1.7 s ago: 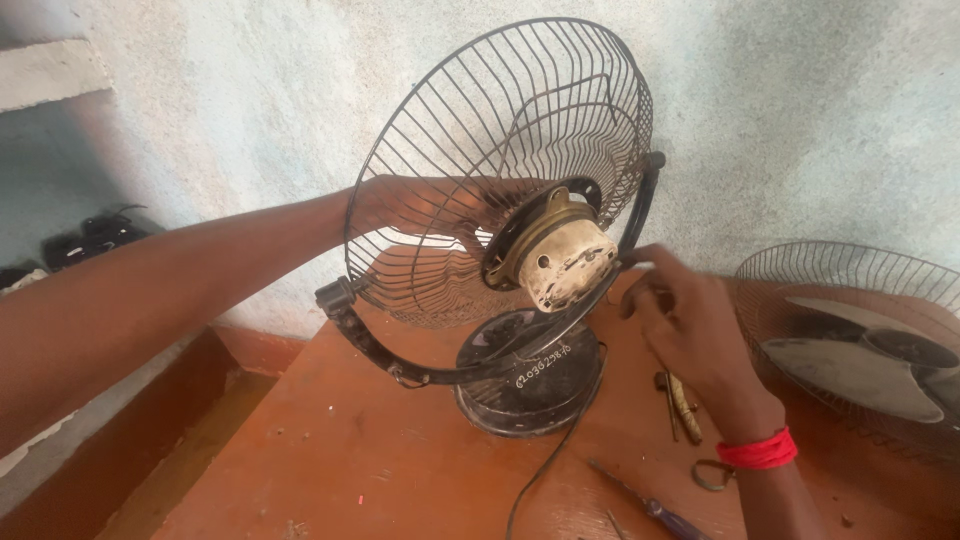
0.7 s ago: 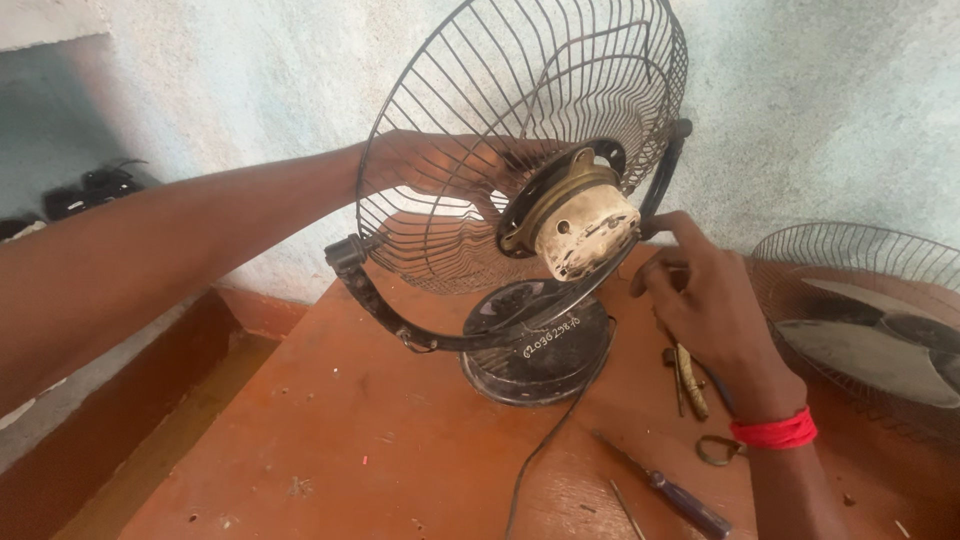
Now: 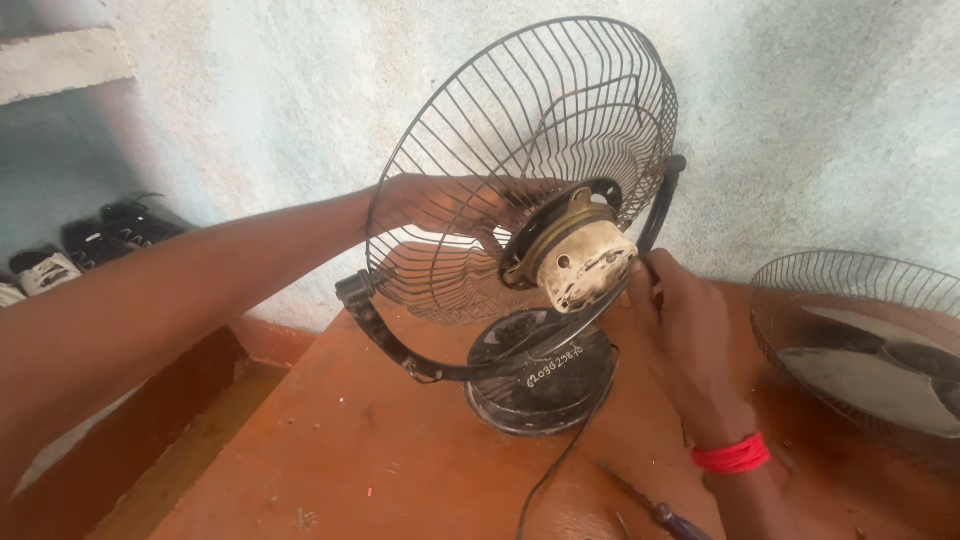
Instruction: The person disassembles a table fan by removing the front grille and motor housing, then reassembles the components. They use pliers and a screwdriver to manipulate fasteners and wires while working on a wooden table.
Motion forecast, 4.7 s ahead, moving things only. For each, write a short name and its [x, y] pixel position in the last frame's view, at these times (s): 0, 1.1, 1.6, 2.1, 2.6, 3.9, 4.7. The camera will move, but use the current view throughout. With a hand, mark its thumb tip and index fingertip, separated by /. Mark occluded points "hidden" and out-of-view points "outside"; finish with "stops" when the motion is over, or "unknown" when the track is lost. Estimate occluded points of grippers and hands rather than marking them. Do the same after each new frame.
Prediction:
left hand: [503, 217]/[556, 196] [478, 208]/[541, 192] [490, 214]/[552, 189] [492, 212]/[555, 189] [490, 218]/[550, 190] [493, 214]/[545, 195] [483, 213]/[553, 192]

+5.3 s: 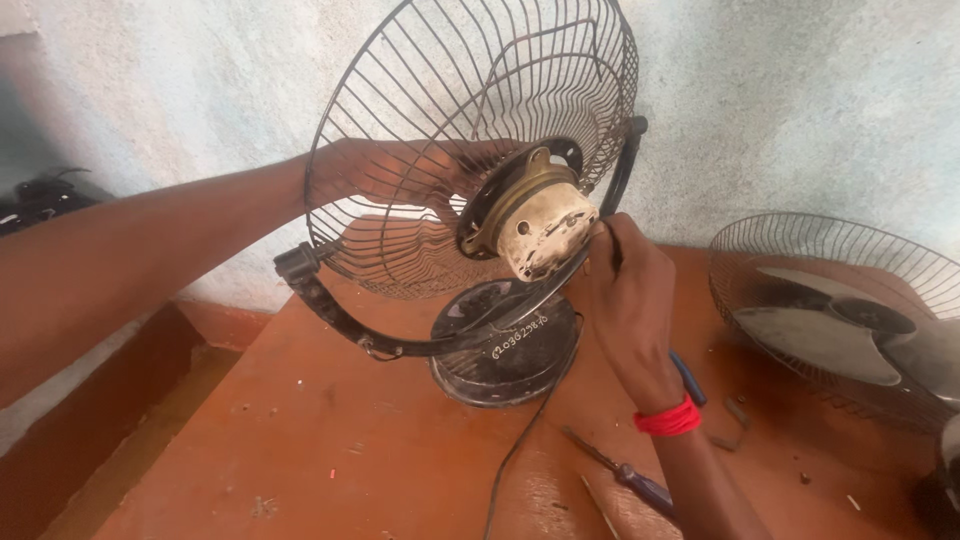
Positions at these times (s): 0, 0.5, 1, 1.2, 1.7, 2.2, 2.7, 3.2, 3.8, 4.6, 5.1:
left hand: [398, 170]/[483, 153] [453, 176]/[515, 162] [475, 190]/[497, 170] [476, 190]/[498, 173] [484, 195]/[505, 166] [483, 191]/[499, 178] [481, 192]/[503, 171] stops
right hand: [598, 227]/[604, 247] [597, 220]/[602, 236] [563, 245]/[576, 220] [562, 241]/[575, 220] [565, 244]/[583, 221] [564, 232]/[577, 226] [568, 238]/[582, 234] [574, 250]/[583, 223] [572, 238]/[588, 220] [572, 216]/[580, 241] [580, 211]/[589, 230]

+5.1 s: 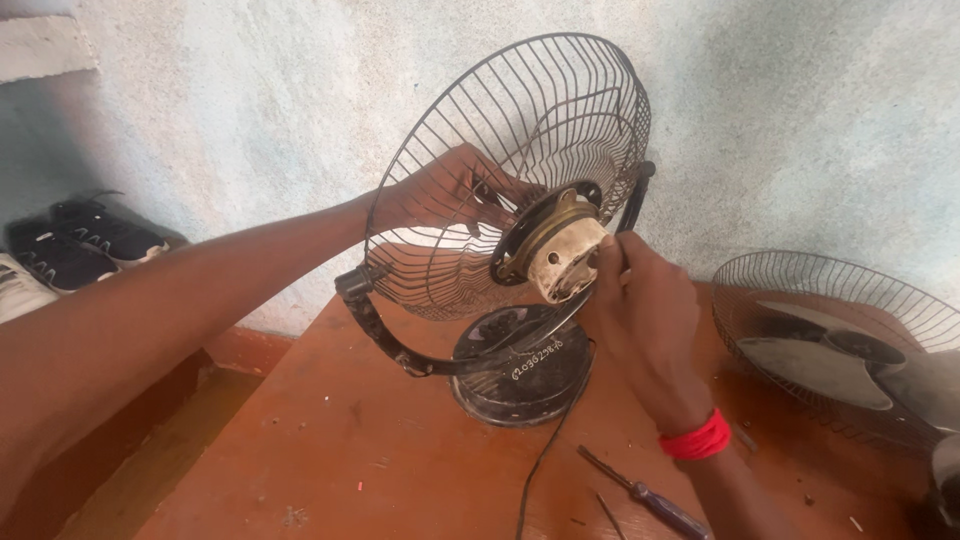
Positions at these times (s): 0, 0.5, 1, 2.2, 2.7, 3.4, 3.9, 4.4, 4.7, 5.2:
left hand: [507, 224]/[529, 204] [504, 218]/[527, 203] [511, 222]/[537, 197] [532, 219]/[546, 211] [509, 211]/[529, 202] [512, 215]/[528, 212] [507, 192]/[524, 205] [514, 220]/[527, 214] stops
right hand: [600, 245]/[607, 262] [595, 255]/[604, 260] [612, 243]/[599, 274] [619, 245]/[623, 262] [612, 240]/[621, 248] [624, 237]/[617, 252] [620, 236]/[622, 255] [621, 235]/[611, 260] [610, 249]/[622, 250] [609, 243]/[606, 249]

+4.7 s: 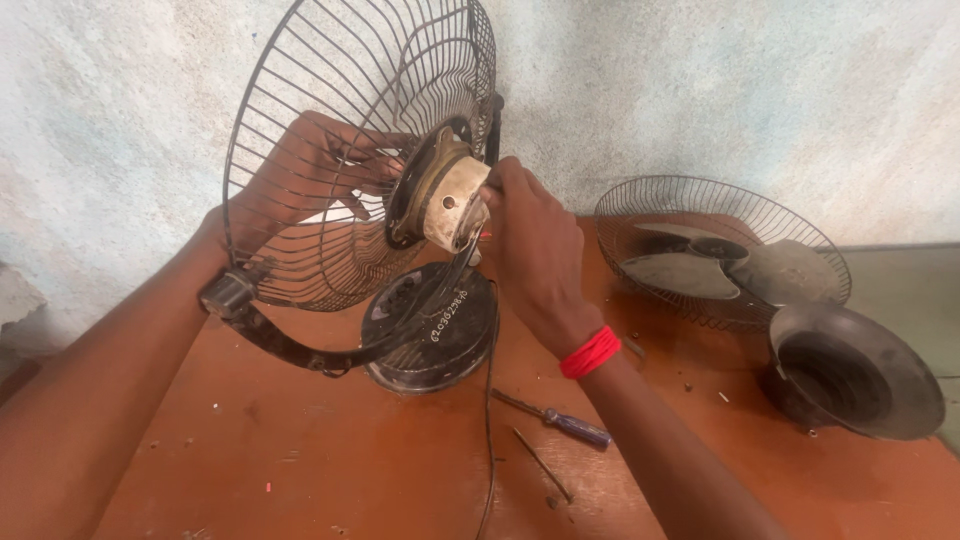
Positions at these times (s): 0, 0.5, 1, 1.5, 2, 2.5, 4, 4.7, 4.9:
right hand: [484, 191]/[498, 191] [481, 185]/[481, 192] [484, 183]/[478, 200] [489, 183]/[492, 208] [494, 177]/[496, 208] [500, 173]/[489, 199] [489, 163]/[485, 197] [520, 176]/[520, 189] [506, 190]/[510, 194]

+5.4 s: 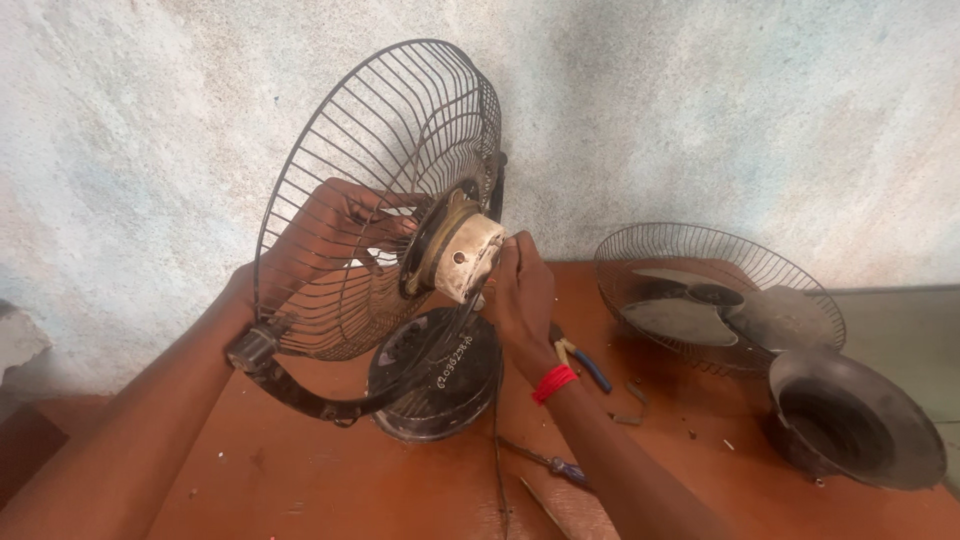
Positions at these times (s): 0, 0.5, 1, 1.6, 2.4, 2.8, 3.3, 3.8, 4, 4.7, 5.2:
left hand: [404, 227]/[419, 228] [396, 234]/[413, 229] [406, 227]/[422, 220] [399, 227]/[410, 234] [397, 228]/[416, 215] [400, 227]/[418, 226] [398, 228]/[422, 218] [393, 226]/[415, 223] [400, 230]/[421, 226] [397, 235]/[411, 230] [378, 215]/[379, 152]
right hand: [511, 240]/[505, 264] [514, 243]/[500, 264] [507, 244]/[503, 267] [514, 238]/[509, 260] [497, 229]/[488, 259] [501, 222]/[484, 262] [500, 227]/[474, 253] [504, 225]/[489, 261] [511, 231]/[488, 256] [508, 228]/[482, 239] [522, 253]/[505, 274]

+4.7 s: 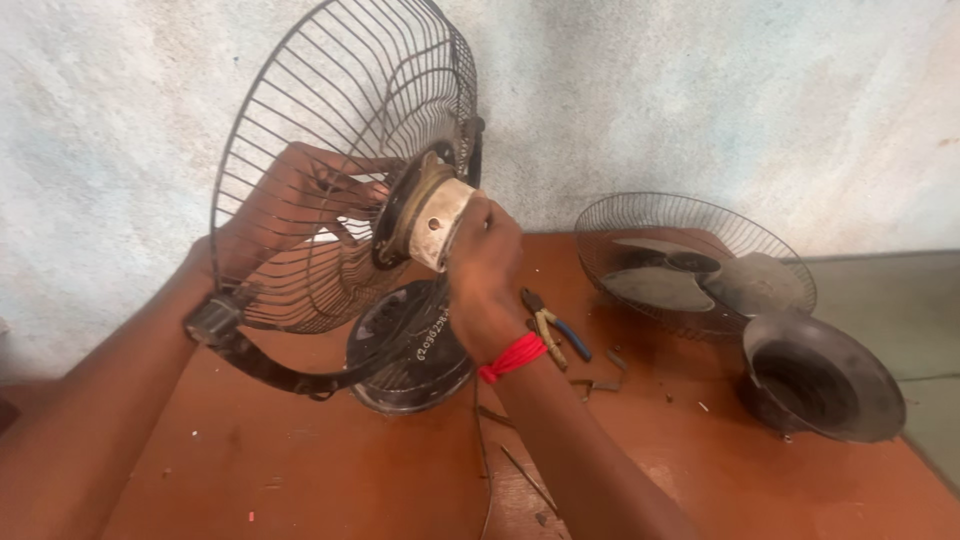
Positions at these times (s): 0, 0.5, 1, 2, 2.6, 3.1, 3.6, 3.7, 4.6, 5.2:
long thin metal bolt: [536, 353] [536, 353] [536, 353] [536, 353] [536, 353] [529, 347] [533, 344] [546, 336] [537, 363] [518, 350]
left hand: [363, 204]/[379, 198] [340, 182]/[340, 114] outside [509, 359]/[509, 329] [559, 366]/[526, 364] [544, 359]/[522, 363] [534, 365]/[525, 360] [538, 367]/[531, 363] [529, 369]/[531, 358] [510, 348]/[513, 339]
right hand: [482, 195]/[455, 208] [496, 221]/[480, 244] [511, 268]/[514, 292] [581, 354]/[584, 343] [607, 355]/[609, 345] [606, 352]/[608, 343] [598, 353]/[601, 341] [593, 353]/[596, 336] [545, 343]/[542, 340] [531, 355]/[529, 342]

